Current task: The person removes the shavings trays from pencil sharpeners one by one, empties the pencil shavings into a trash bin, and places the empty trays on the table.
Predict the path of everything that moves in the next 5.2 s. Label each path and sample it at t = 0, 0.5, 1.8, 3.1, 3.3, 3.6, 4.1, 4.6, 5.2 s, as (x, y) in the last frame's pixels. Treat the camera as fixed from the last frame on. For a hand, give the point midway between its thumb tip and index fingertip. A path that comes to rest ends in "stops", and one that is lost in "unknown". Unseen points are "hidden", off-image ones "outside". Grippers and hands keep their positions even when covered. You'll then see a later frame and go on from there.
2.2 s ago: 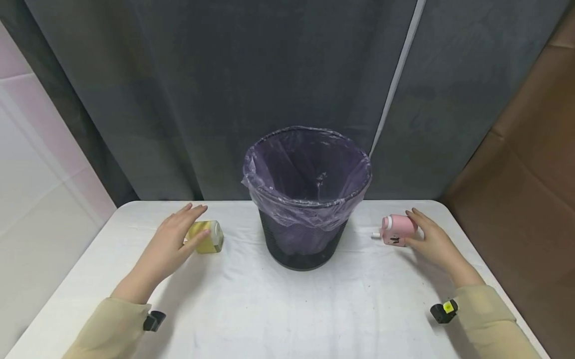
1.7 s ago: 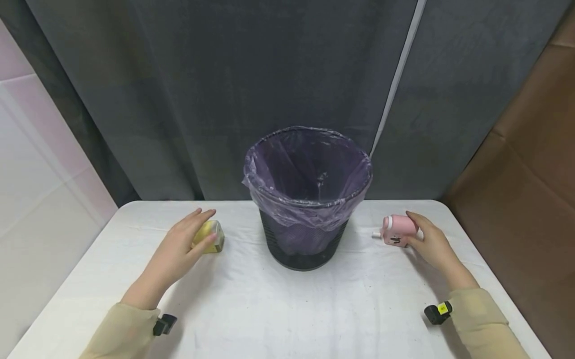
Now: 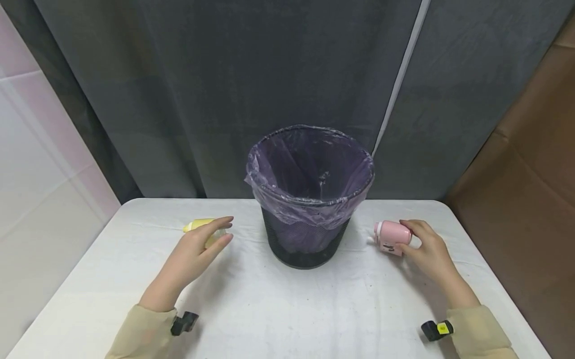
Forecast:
pink pencil sharpener: (394, 236) (390, 236) (371, 247) (337, 262) (334, 263) (331, 266) (327, 270) (319, 268) (312, 267)
left hand: (221, 226) (227, 229) (261, 234) (295, 253) (299, 257) (302, 261) (309, 268) (303, 267) (295, 264)
right hand: (385, 233) (381, 235) (367, 246) (335, 260) (334, 261) (331, 263) (327, 268) (327, 263) (320, 276)

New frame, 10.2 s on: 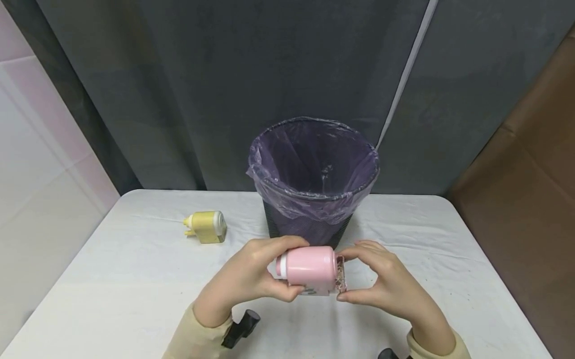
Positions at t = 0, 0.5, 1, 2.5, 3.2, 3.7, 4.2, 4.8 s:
pink pencil sharpener: (309, 268) (293, 264) (280, 267) (270, 286) (267, 292) stops
clear pink shavings tray: (340, 275) (333, 269) (336, 264) (342, 263) (343, 261) (348, 254) (359, 242) (371, 216)
left hand: (293, 267) (277, 264) (265, 266) (255, 285) (253, 291) (251, 292) (252, 278) (243, 219)
right hand: (326, 277) (330, 272) (336, 268) (342, 267) (343, 266) (346, 259) (359, 247) (371, 222)

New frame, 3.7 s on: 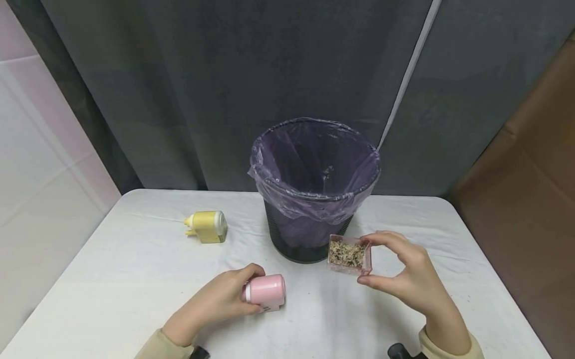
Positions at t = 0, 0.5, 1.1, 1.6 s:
clear pink shavings tray: (349, 254) (360, 243) (373, 217) (375, 191)
left hand: (252, 292) (253, 278) (244, 219) (246, 188)
right hand: (347, 260) (360, 248) (373, 223) (373, 200)

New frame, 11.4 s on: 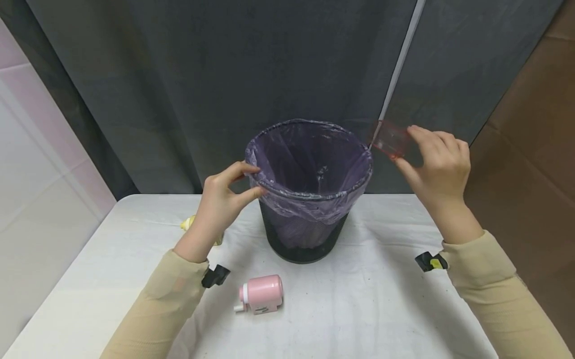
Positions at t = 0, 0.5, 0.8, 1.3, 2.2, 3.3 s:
clear pink shavings tray: (391, 139) (400, 155) (402, 171) (400, 198) (392, 225) (389, 238)
right hand: (387, 142) (394, 164) (395, 180) (393, 205) (385, 231) (382, 243)

